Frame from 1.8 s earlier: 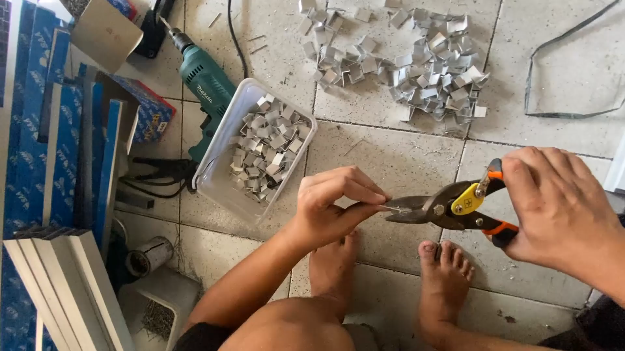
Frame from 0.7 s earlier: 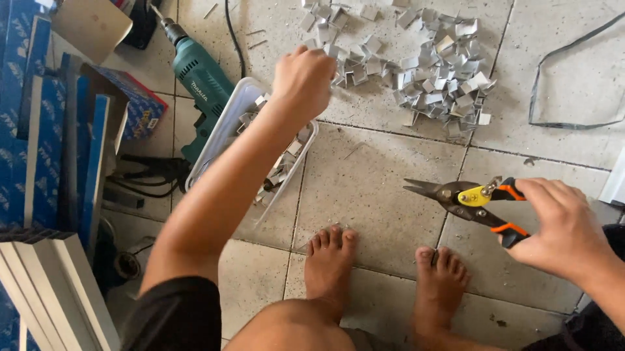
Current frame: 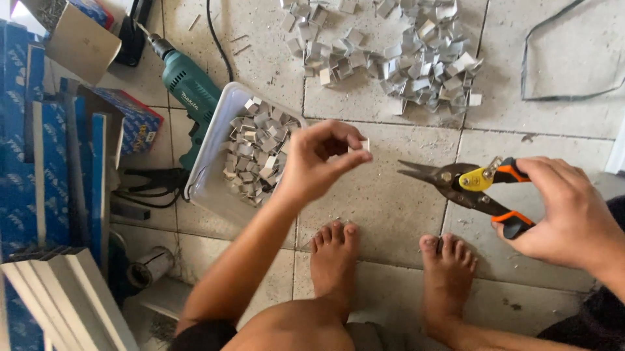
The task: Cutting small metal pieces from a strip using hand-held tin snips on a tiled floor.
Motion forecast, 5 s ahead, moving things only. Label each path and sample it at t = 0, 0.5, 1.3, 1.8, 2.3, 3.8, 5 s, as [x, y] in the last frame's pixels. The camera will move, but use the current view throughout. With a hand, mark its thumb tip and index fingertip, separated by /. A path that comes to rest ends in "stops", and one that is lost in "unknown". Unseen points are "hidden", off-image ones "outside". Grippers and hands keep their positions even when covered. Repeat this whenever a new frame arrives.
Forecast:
tin snips with orange-black handles: [469, 185] [456, 189] [462, 202] [456, 207] [445, 202] [472, 207] [456, 226]
small metal angle piece: [365, 145] [371, 182] [370, 216] [375, 216] [362, 219] hidden hidden
left hand: [369, 155]/[360, 147] [375, 185]/[355, 164] [364, 217]/[338, 194] [367, 221]/[357, 215] [358, 224]/[334, 205] [307, 51]/[313, 63] [350, 191]/[339, 184]
right hand: [511, 220]/[517, 166] [503, 225]/[504, 165] [504, 193]/[530, 184] [501, 208]/[509, 169] [483, 180]/[493, 158] [510, 241]/[503, 192] [513, 255]/[495, 204]

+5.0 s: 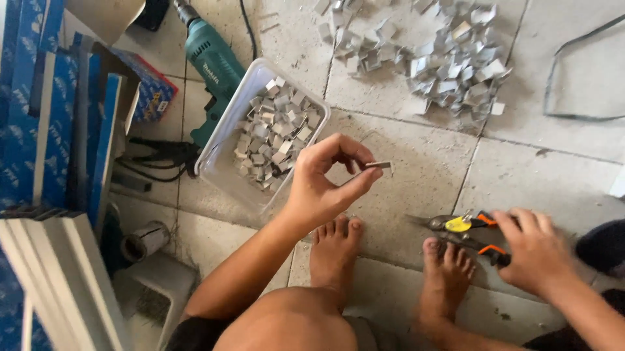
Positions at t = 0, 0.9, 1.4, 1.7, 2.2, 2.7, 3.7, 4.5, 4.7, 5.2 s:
tin snips with orange-black handles: [455, 229] [481, 206] [472, 208] [465, 201] [488, 186] [491, 208] [466, 201] [467, 201] [476, 183] [485, 193]
small metal angle piece: [382, 166] [384, 199] [378, 212] [373, 202] hidden hidden hidden hidden hidden hidden
small metal angle piece: hidden hidden hidden hidden hidden [414, 111] [382, 190] [378, 193] hidden hidden
left hand: [375, 175]/[366, 167] [381, 204]/[370, 199] [376, 216]/[363, 212] [373, 207]/[358, 203] [287, 131]/[275, 106] [407, 113]/[409, 108] [380, 194]/[356, 184] [372, 200]/[348, 184] [297, 141]/[296, 129] [413, 92]/[414, 72]
right hand: [507, 262]/[496, 211] [539, 223]/[540, 166] [501, 198]/[529, 187] [502, 212]/[514, 156] [531, 217]/[540, 170] [527, 244]/[541, 199] [512, 227]/[521, 170] [504, 200]/[527, 193] [524, 205]/[534, 176] [537, 230]/[544, 187]

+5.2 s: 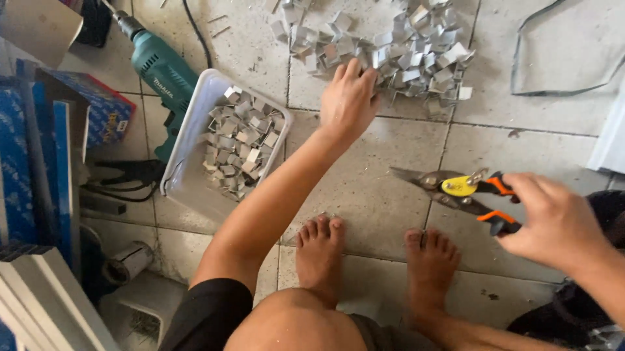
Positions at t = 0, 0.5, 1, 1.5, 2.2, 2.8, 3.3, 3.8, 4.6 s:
tin snips with orange-black handles: [454, 190] [450, 193] [438, 217] [435, 219] [420, 202] [450, 174] [438, 204] [443, 209] [434, 216]
small metal angle piece: hidden [354, 161] [356, 216] [352, 231] [354, 201] [341, 192] hidden hidden hidden
small metal angle piece: hidden hidden hidden hidden hidden hidden hidden [361, 96] [351, 110]
left hand: [373, 96]/[371, 76] [365, 172]/[359, 155] [356, 218]/[335, 199] [350, 232]/[332, 219] [353, 209]/[335, 185] [339, 196]/[325, 168] [362, 114]/[355, 96] [364, 96]/[351, 99] [355, 109]/[352, 110]
right hand: [506, 223]/[508, 181] [501, 234]/[505, 181] [479, 249]/[479, 178] [467, 215]/[483, 191] [458, 231]/[447, 179] [472, 203]/[476, 174] [469, 235]/[468, 203] [472, 242]/[472, 207] [467, 249]/[465, 211]

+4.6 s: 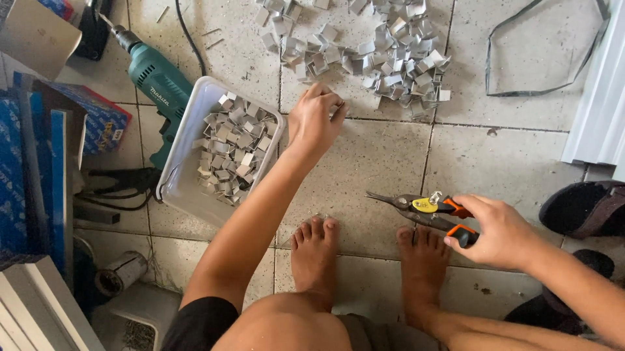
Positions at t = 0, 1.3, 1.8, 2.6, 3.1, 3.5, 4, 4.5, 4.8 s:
tin snips with orange-black handles: [422, 210] [425, 194] [431, 191] [431, 185] [433, 189] [425, 183] [426, 196] [432, 178] [432, 181]
small metal angle piece: [338, 109] [355, 187] [355, 197] hidden hidden hidden hidden hidden hidden
small metal angle piece: hidden [339, 113] [339, 113] [339, 113] [336, 112] [352, 174] [349, 197] hidden hidden
left hand: [342, 108]/[339, 109] [353, 194]/[340, 187] [351, 207]/[339, 197] [239, 163]/[232, 142] [334, 116]/[334, 110] [348, 178]/[343, 161] [352, 197]/[336, 184] [258, 161]/[256, 154] [315, 119]/[310, 106]
right hand: [454, 241]/[451, 203] [446, 220]/[454, 163] [463, 187]/[469, 177] [469, 206]/[474, 166] [474, 213]/[475, 171] [454, 214]/[461, 153] [470, 209]/[468, 174] [476, 195]/[479, 167] [477, 204]/[478, 173]

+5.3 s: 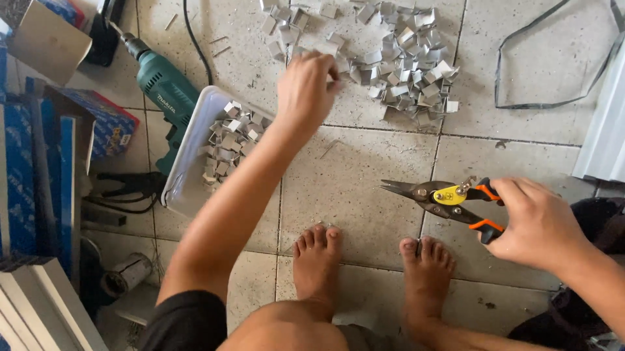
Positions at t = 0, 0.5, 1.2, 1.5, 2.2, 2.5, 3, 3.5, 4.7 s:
tin snips with orange-black handles: [444, 200] [438, 217] [430, 211] [452, 187] [446, 206] [443, 208] [441, 212] [435, 209] [419, 222]
small metal angle piece: [334, 82] [368, 220] [354, 226] hidden hidden hidden hidden hidden hidden
small metal angle piece: hidden hidden hidden hidden hidden [359, 95] [365, 100] [344, 190] [345, 227]
left hand: [335, 79]/[331, 78] [364, 221]/[354, 217] [343, 221]/[331, 221] [239, 159]/[221, 141] [360, 102]/[358, 96] [357, 107]/[351, 89] [362, 103]/[367, 90] [337, 194]/[340, 189] [343, 231]/[335, 223]
right hand: [493, 230]/[494, 194] [464, 250]/[464, 191] [463, 215]/[462, 201] [482, 219]/[486, 191] [487, 239]/[487, 202] [483, 242]/[484, 206] [482, 246]/[481, 209] [476, 245]/[478, 208] [478, 239]/[463, 205]

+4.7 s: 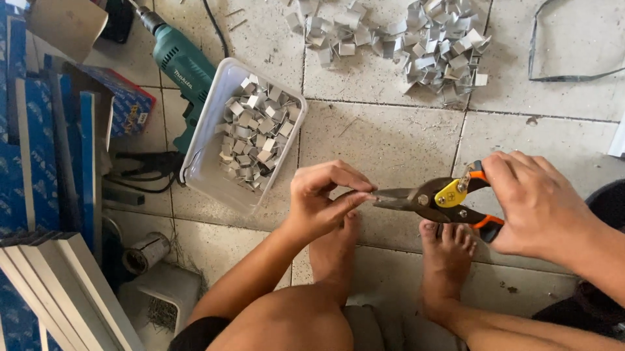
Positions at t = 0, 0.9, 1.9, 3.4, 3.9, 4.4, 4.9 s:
tin snips with orange-black handles: [444, 200] [439, 194] [462, 174] [456, 185] [420, 189] [441, 167] [442, 192]
small metal angle piece: hidden hidden hidden [375, 186] [358, 174] [266, 156] hidden
left hand: [371, 199]/[364, 191] [364, 206]/[358, 198] [332, 33]/[336, 39] [375, 186]/[360, 153] [357, 181]/[335, 142] [273, 148]/[271, 135] [331, 46]/[323, 47]
right hand: [507, 218]/[495, 181] [483, 195]/[489, 183] [506, 200]/[509, 151] [476, 192]/[496, 158] [424, 221]/[437, 194] [461, 205]/[462, 166] [464, 223]/[468, 173]

